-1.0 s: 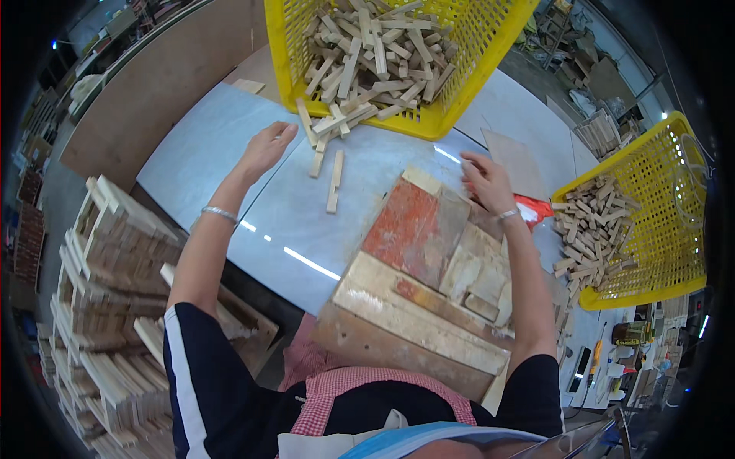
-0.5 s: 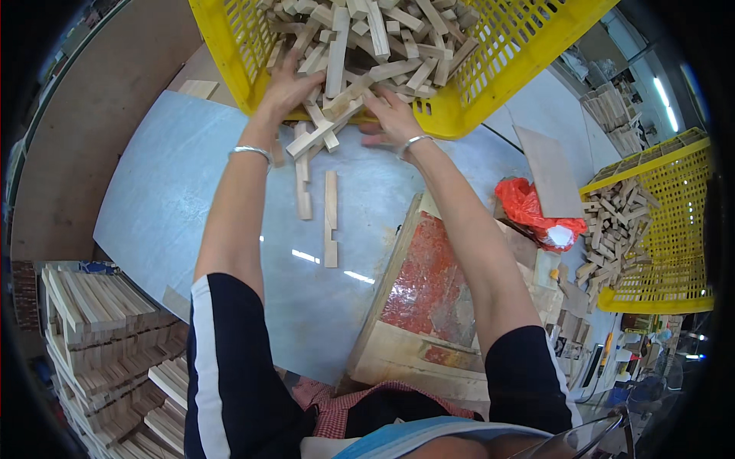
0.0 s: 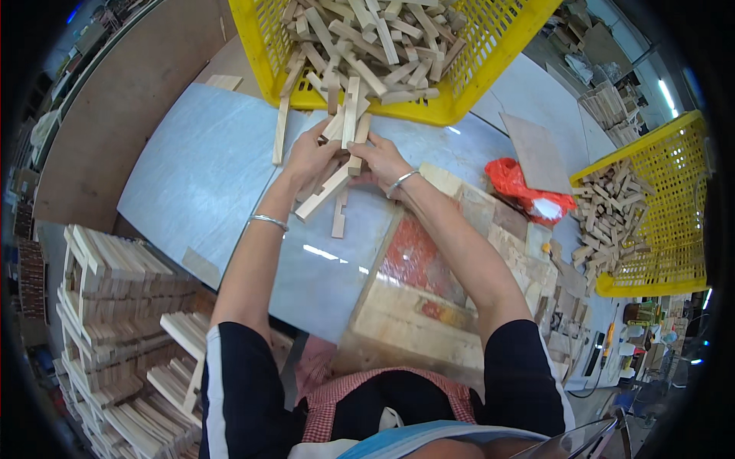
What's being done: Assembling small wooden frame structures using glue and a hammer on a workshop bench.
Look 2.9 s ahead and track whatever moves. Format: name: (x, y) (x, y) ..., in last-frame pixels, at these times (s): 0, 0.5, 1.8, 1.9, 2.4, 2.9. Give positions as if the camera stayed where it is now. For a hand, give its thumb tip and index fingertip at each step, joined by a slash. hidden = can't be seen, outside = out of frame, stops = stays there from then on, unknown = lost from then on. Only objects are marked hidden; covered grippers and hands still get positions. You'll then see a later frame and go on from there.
bunch of wooden sticks: (341, 143) (330, 166) stops
notched wooden stick: hidden hidden (428, 251) (429, 253) (453, 258) (451, 268)
notched wooden stick: hidden (371, 233) (455, 214) (457, 209) (496, 200) (439, 224)
left hand: (339, 137)/(330, 120) (309, 186)/(298, 183) (414, 258)/(411, 245) (410, 255)/(414, 240) (434, 270)/(439, 256) (434, 274)/(438, 268)
right hand: (348, 142)/(351, 130) (428, 196)/(421, 188) (482, 231)/(482, 219) (476, 221)/(477, 206) (505, 178)/(508, 154) (471, 222)/(475, 218)

